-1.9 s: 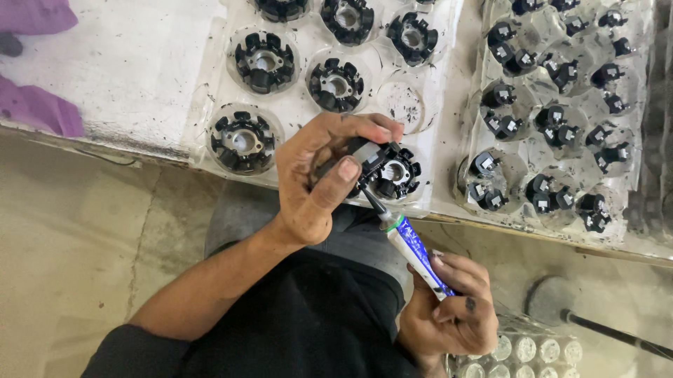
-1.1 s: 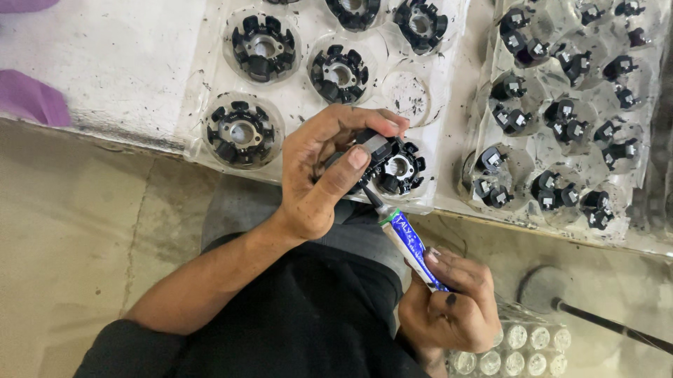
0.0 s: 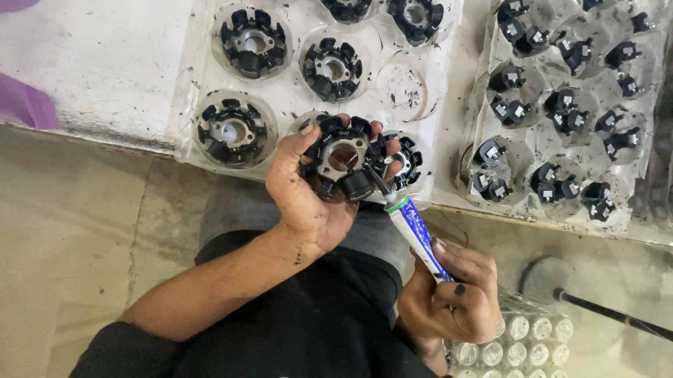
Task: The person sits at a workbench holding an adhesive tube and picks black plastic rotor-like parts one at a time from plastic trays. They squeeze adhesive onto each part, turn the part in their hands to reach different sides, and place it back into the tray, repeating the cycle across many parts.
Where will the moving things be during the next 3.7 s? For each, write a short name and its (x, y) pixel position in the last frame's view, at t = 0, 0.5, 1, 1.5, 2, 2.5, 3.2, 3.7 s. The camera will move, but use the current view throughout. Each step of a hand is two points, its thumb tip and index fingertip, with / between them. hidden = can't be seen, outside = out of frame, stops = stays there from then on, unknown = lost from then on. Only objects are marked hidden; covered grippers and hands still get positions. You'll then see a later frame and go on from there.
blue and white adhesive tube: (414, 232) (411, 232) (454, 247) (456, 248) (453, 247) (466, 249) (410, 247) (403, 245)
black ring-shaped rotor part: (343, 158) (343, 157) (409, 81) (405, 89) stops
black ring-shaped rotor part: outside outside outside outside outside (364, 25) (372, 168) (360, 170)
left hand: (309, 130)/(346, 124) (309, 125)/(349, 124) (415, 35)/(420, 46) (401, 26)/(408, 15) outside (340, 39)/(324, 22) (328, 149)/(370, 126) (345, 153)/(381, 140)
right hand: (422, 237)/(443, 292) (417, 238)/(442, 292) (459, 257)/(482, 306) (459, 258)/(485, 304) (456, 262)/(483, 304) (468, 266)/(492, 302) (414, 257)/(447, 305) (427, 257)/(440, 313)

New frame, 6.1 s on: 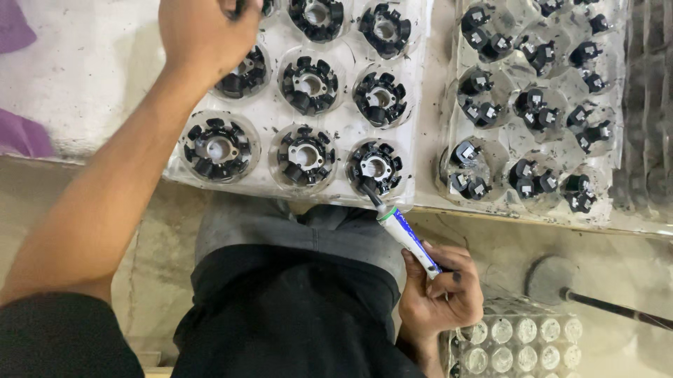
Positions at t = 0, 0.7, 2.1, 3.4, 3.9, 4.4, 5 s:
blue and white adhesive tube: (405, 236) (398, 231) outside outside (447, 46) (485, 53) outside
clear plastic tray of small black coils: hidden outside outside (225, 5) (216, 17) (226, 25) (225, 39)
right hand: (409, 246)/(435, 287) (403, 244)/(430, 282) outside outside (452, 54)/(464, 42) (485, 61)/(500, 49) outside/(518, 4)

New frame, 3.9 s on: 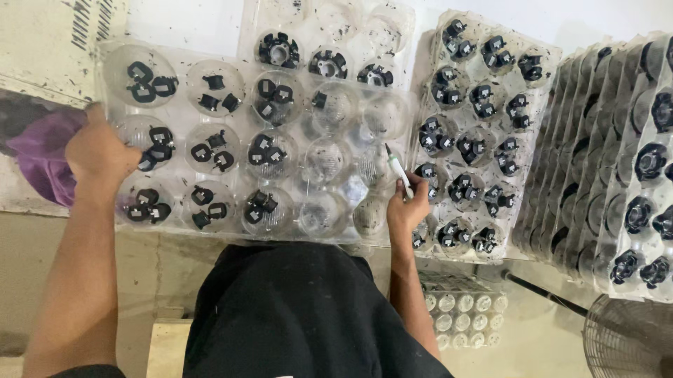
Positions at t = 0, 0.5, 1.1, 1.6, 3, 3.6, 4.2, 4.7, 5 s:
blue and white adhesive tube: (400, 175) (418, 191) (398, 194) (402, 200) (384, 251) (384, 250) (392, 244) (392, 227) (417, 229)
clear plastic tray of small black coils: (258, 147) (266, 161) stops
black ring-shaped rotor part: (278, 53) (278, 53) (279, 60) (288, 114) (314, 189) (305, 184) (313, 174) (320, 162) (270, 41)
left hand: (130, 150)/(101, 116) (150, 135)/(137, 117) (280, 75)/(274, 54) (276, 122)/(277, 101) (309, 181)/(345, 161) (268, 155)/(317, 135) (275, 144)/(321, 134) (279, 127)/(324, 122) (248, 4)/(263, 5)
right hand: (402, 181)/(409, 176) (417, 196)/(425, 191) (398, 207)/(416, 215) (403, 216)/(433, 234) (403, 255)/(414, 314) (402, 254)/(416, 312) (405, 246)/(420, 302) (402, 233)/(428, 283) (419, 236)/(446, 278)

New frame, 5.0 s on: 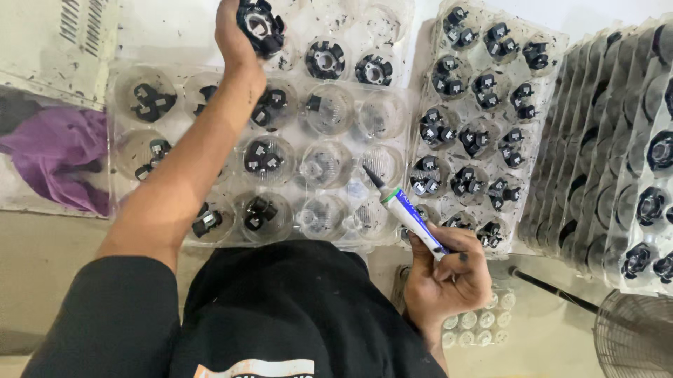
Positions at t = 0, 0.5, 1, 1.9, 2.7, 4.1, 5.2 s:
blue and white adhesive tube: (412, 219) (424, 218) (449, 209) (401, 230) (395, 236) (390, 253) (476, 220)
black ring-shaped rotor part: (259, 27) (271, 47) stops
black ring-shaped rotor part: (325, 60) (329, 58) (344, 72) (357, 143) (347, 154) (317, 181) (330, 62)
left hand: outside (325, 53)/(318, 51) (358, 91)/(338, 78) (353, 146)/(377, 131) (339, 143)/(363, 127) (268, 153)/(318, 144) (381, 73)/(377, 69)
right hand: (415, 227)/(444, 271) (428, 227)/(450, 266) (449, 226)/(475, 244) (419, 238)/(432, 292) (417, 246)/(427, 298) (411, 257)/(428, 305) (485, 232)/(514, 273)

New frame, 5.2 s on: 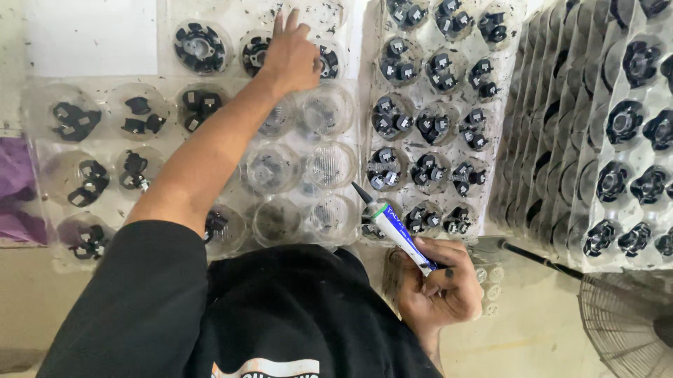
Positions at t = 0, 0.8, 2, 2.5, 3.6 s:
blue and white adhesive tube: (396, 231) (468, 189) (475, 223) (473, 224) (475, 217)
black ring-shaped rotor part: (319, 63) (365, 103) (443, 165) (430, 164) (397, 158)
left hand: (317, 66)/(313, 62) (350, 116)/(347, 71) (457, 174)/(467, 152) (440, 164)/(452, 143) (373, 142)/(411, 131)
right hand: (406, 243)/(433, 286) (472, 207)/(509, 214) (496, 229)/(519, 273) (493, 232)/(515, 271) (491, 221)/(517, 260)

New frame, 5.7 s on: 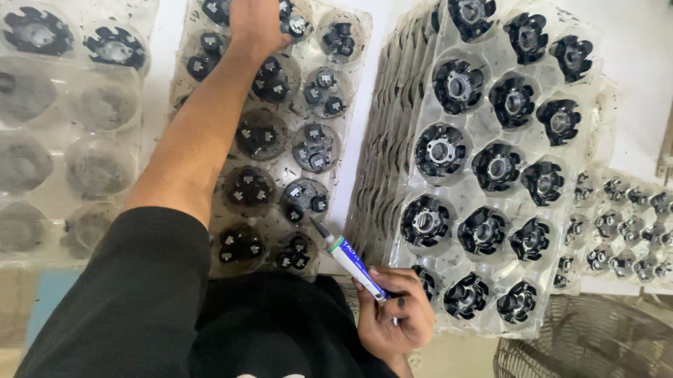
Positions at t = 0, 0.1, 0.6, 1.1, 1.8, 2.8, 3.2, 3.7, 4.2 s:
blue and white adhesive tube: (354, 266) (360, 268) (393, 265) (313, 313) (279, 338) (271, 340) (271, 343) (258, 331) (265, 294)
small black coil: hidden hidden (277, 108) (192, 237) (177, 259) (195, 259) (193, 275) (178, 276) (199, 232)
right hand: (362, 276)/(388, 312) (367, 280)/(394, 314) (396, 287)/(423, 309) (308, 329)/outside (289, 343)/outside (288, 358)/outside (280, 348)/outside (267, 336)/outside (278, 304)/(286, 371)

